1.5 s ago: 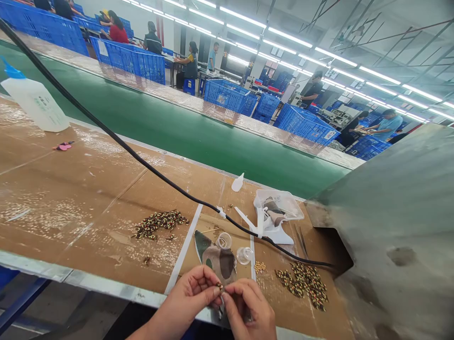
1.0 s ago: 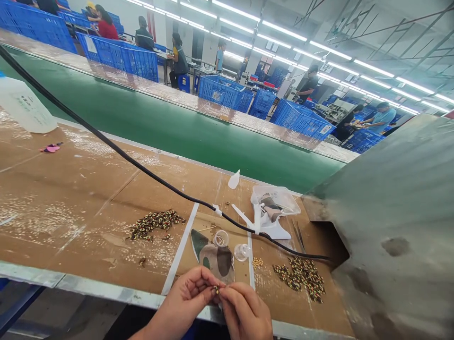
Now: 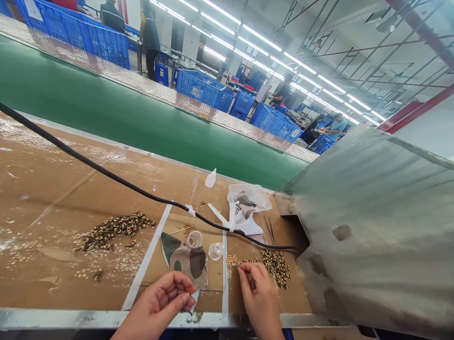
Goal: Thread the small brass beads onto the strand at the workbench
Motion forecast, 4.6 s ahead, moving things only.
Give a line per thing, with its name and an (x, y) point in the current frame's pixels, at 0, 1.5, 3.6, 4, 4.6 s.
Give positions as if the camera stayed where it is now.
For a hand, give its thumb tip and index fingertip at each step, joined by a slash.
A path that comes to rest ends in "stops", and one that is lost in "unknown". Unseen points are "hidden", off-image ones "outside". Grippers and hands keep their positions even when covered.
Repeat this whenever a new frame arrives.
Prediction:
right hand: (243, 270)/(240, 273) (198, 295)/(194, 301) unknown

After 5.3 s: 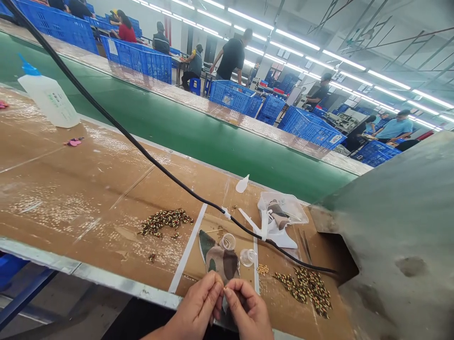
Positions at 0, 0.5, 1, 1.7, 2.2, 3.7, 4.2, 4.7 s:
dark brass bell-shaped bead: hidden hidden hidden hidden (142, 254) (202, 272) (208, 278) (209, 282)
small gold bead on a pin: hidden hidden (251, 273) (254, 256) (251, 253) (253, 260) (247, 276) (241, 280)
left hand: (223, 285)/(221, 308) (223, 287)/(219, 304) (154, 261)/(156, 259) (143, 263)/(155, 254) (142, 253)/(148, 248) (206, 271)/(205, 269) (212, 280)/(211, 273) (213, 279)/(213, 279)

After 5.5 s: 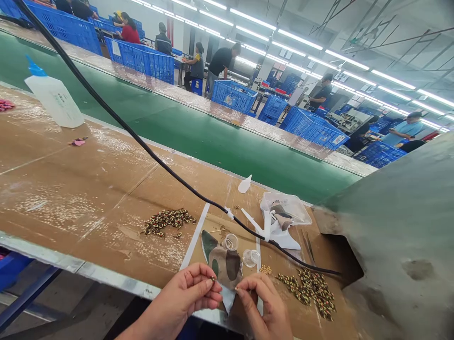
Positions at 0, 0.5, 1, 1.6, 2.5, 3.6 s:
dark brass bell-shaped bead: (214, 279) (219, 287) (218, 290) (218, 290) (216, 285) (218, 297)
small gold bead on a pin: (235, 289) (224, 290) hidden hidden hidden hidden
left hand: (218, 279)/(216, 280) (222, 287)/(219, 286) (221, 290)/(216, 288) (222, 290)/(215, 288) (224, 287)/(217, 288) (224, 295)/(220, 295)
right hand: (242, 290)/(238, 298) (230, 294)/(225, 298) (225, 292)/(221, 297) (228, 293)/(222, 298) (223, 309)/(212, 289) (227, 305)/(221, 303)

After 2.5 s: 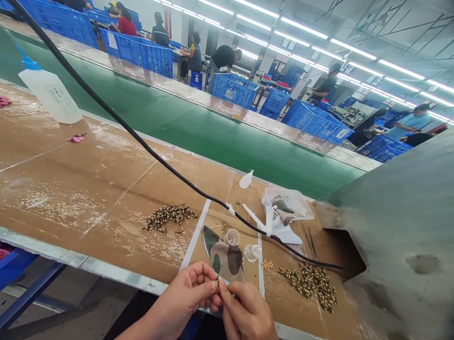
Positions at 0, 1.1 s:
dark brass bell-shaped bead: (218, 280) (220, 291)
right hand: (225, 302)/(214, 283) (228, 299)/(222, 297)

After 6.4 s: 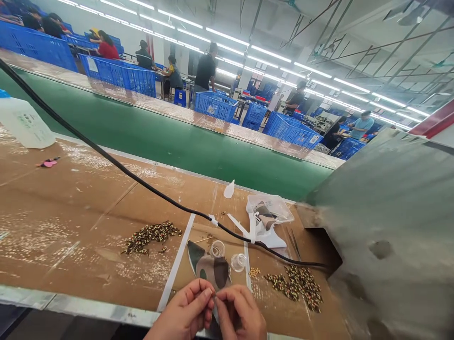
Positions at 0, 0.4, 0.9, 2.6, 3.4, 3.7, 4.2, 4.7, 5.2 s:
dark brass bell-shaped bead: hidden hidden hidden hidden (194, 271) (207, 285) stops
small gold bead on a pin: (214, 295) (213, 296) (215, 298) (231, 287) (246, 266) (244, 261) (242, 259) stops
left hand: (215, 292)/(213, 298) (217, 295)/(215, 302) (219, 296)/(217, 302) (173, 259)/(178, 258) (194, 273)/(194, 273) (211, 285)/(206, 286) stops
right hand: (218, 301)/(214, 304) (219, 302)/(214, 306) (218, 303)/(214, 307) (237, 287)/(233, 290) (250, 269)/(246, 272) (249, 262)/(245, 266) (250, 256)/(245, 266) stops

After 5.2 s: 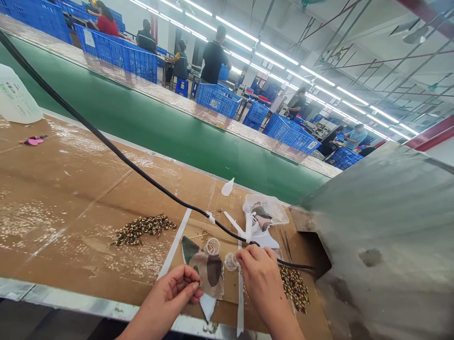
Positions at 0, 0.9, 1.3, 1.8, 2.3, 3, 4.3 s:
dark brass bell-shaped bead: (200, 282) (204, 290) (205, 294) (206, 296) (204, 293) (203, 296) (210, 304)
small gold bead on a pin: (235, 255) (237, 260) (212, 293) hidden hidden hidden hidden
left hand: (203, 281)/(199, 285) (208, 289)/(205, 287) (209, 295)/(205, 293) (210, 296)/(207, 295) (208, 295)/(205, 291) (208, 296)/(204, 293) (212, 299)/(210, 301)
right hand: (243, 255)/(239, 264) (245, 261)/(239, 267) (219, 295)/(213, 301) (214, 295)/(209, 302) (214, 299)/(207, 297) (214, 307)/(205, 299) (210, 309)/(207, 304)

